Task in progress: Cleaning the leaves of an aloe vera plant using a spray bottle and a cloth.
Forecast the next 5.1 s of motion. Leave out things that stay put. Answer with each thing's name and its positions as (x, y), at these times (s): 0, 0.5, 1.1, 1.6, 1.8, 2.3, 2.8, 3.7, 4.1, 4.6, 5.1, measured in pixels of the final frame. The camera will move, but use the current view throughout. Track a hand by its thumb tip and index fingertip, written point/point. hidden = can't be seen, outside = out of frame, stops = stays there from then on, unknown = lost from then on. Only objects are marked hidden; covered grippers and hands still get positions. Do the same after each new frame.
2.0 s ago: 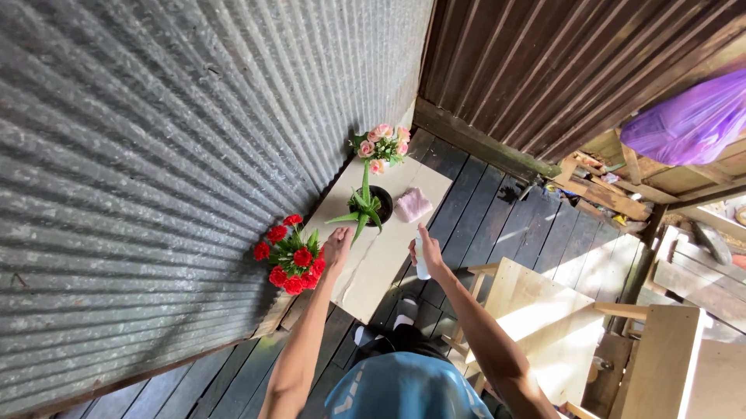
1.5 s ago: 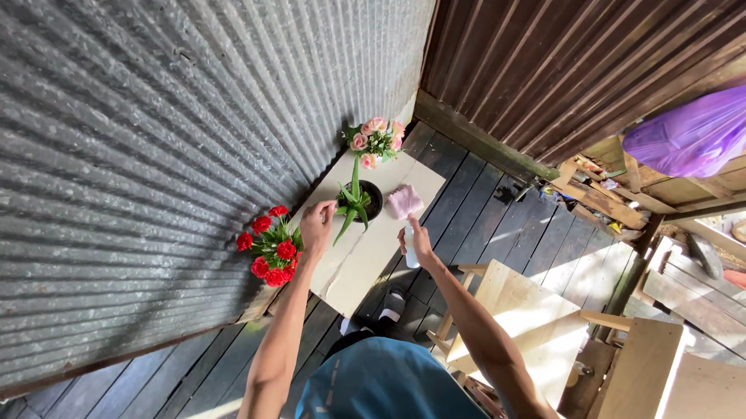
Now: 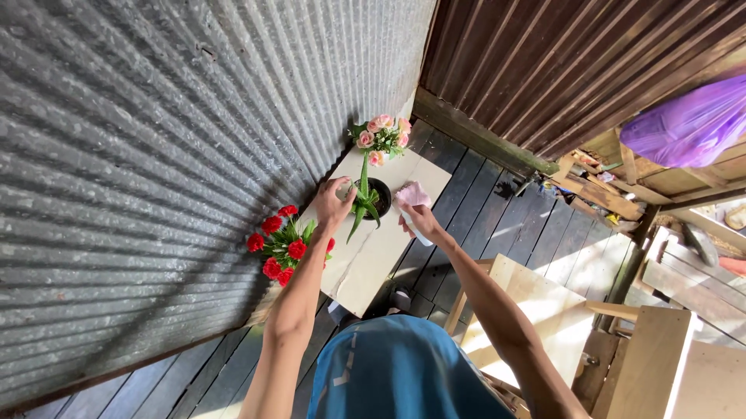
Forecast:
small white spray bottle: (416, 228) (416, 226) (425, 231) (426, 226) (425, 214) (425, 219) (433, 225) (422, 241) (418, 236) (404, 238) (395, 239)
left hand: (355, 190)/(350, 181) (328, 180)/(323, 174) (296, 201)/(286, 198) (368, 275)/(362, 272) (371, 271)/(375, 260) (382, 246)/(366, 235) (376, 227)/(355, 228) (375, 221)/(363, 217) (381, 223)/(362, 221) (371, 229)/(366, 227) (368, 235)/(365, 233)
right hand: (400, 199)/(399, 222) (413, 193)/(401, 213) (412, 200)/(408, 224) (413, 192)/(411, 219) (421, 178)/(414, 202) (407, 187)/(411, 215) (425, 191)/(420, 219) (408, 211)/(408, 235) (423, 205)/(413, 224) (406, 206)/(397, 226) (400, 206)/(391, 225)

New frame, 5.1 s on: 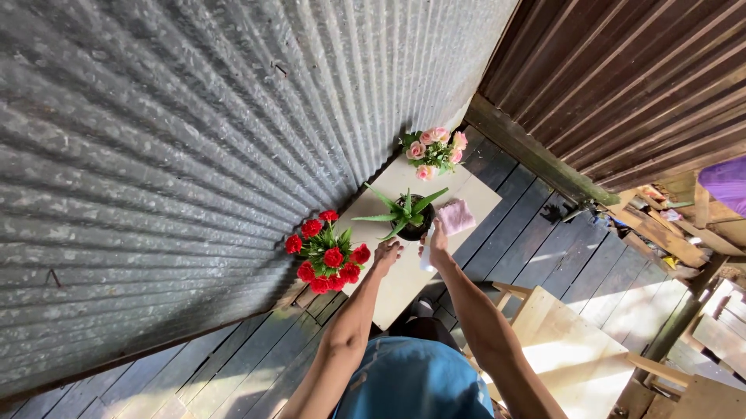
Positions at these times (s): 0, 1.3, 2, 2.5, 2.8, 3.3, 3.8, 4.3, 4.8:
small white spray bottle: (428, 250) (434, 245) (438, 243) (449, 234) (441, 243) (446, 257) (451, 253) (438, 246) (434, 237)
left hand: (400, 240)/(396, 237) (396, 244)/(396, 242) (395, 244)/(394, 244) (399, 238)/(392, 235) (400, 227)/(390, 227) (396, 230)/(388, 221) (392, 226)/(382, 225) (394, 231)/(389, 227) (389, 222)/(383, 225)
right hand: (438, 217)/(425, 235) (404, 232)/(420, 239) (403, 230)/(418, 228) (442, 210)/(433, 229) (428, 213)/(427, 239) (427, 235)/(430, 255) (432, 238)/(436, 254) (416, 239)/(420, 243) (413, 209)/(417, 235)

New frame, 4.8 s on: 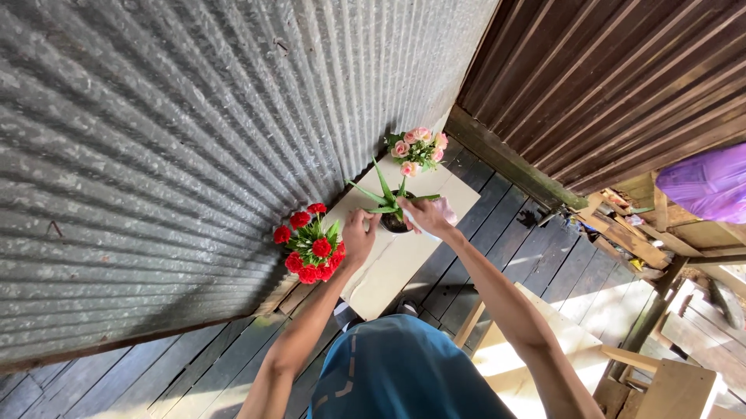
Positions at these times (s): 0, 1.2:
left hand: (378, 212)/(372, 216) (359, 206)/(349, 188)
right hand: (401, 196)/(405, 222) (385, 184)/(399, 211)

